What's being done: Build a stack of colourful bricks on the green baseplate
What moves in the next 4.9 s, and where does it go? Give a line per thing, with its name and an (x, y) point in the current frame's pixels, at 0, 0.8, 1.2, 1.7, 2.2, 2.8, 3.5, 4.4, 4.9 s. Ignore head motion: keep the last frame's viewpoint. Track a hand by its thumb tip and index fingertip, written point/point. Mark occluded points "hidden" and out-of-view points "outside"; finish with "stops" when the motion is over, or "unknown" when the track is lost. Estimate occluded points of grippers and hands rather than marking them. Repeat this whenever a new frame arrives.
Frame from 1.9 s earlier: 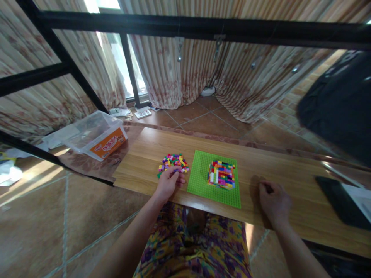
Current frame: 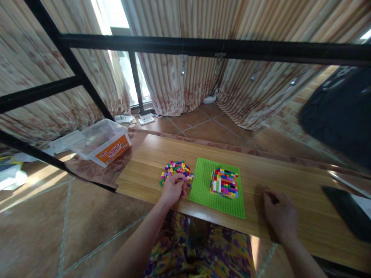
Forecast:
left hand: (186, 180)/(187, 181) (189, 178)/(191, 176) (177, 182)/(178, 177) (164, 178)/(168, 172) (163, 174)/(167, 174) (160, 171)/(163, 171) (164, 190)/(167, 191) (163, 185)/(163, 181) (161, 186)/(162, 185)

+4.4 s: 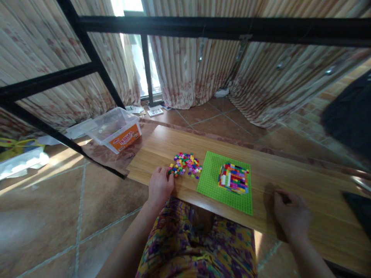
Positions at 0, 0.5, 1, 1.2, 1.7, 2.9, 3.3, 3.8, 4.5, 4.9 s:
small green brick: hidden hidden (167, 172) (176, 174) hidden hidden hidden hidden (184, 176) (184, 176)
left hand: (171, 174)/(171, 171) (169, 175)/(169, 175) (170, 175)/(170, 175) (180, 179)/(179, 176) (192, 180)/(192, 182) (186, 167)/(189, 165) (188, 176)/(186, 178) (189, 175)/(188, 171) (172, 177)/(171, 165) (171, 174)/(172, 164)

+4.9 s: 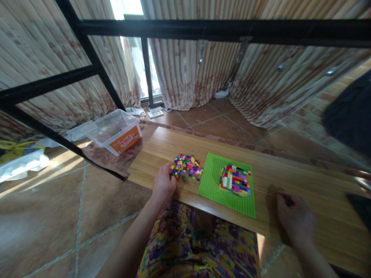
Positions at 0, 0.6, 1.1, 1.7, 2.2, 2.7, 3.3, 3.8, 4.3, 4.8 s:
small orange-red brick: hidden hidden hidden hidden hidden (199, 170) (225, 173) (236, 167) stops
left hand: (172, 176)/(173, 166) (172, 168)/(173, 165) (170, 168)/(175, 166) (192, 164)/(194, 164) (185, 162)/(187, 163) (194, 171)/(194, 167) (222, 177)/(219, 173) (228, 170)/(233, 172) (227, 172)/(229, 163) (229, 171)/(231, 163)

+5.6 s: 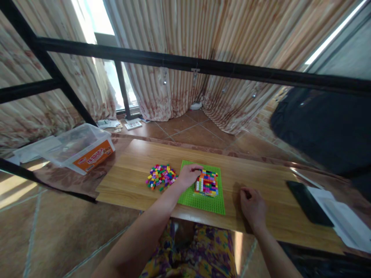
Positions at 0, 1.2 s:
left hand: (200, 173)/(205, 169) (129, 164)/(131, 155)

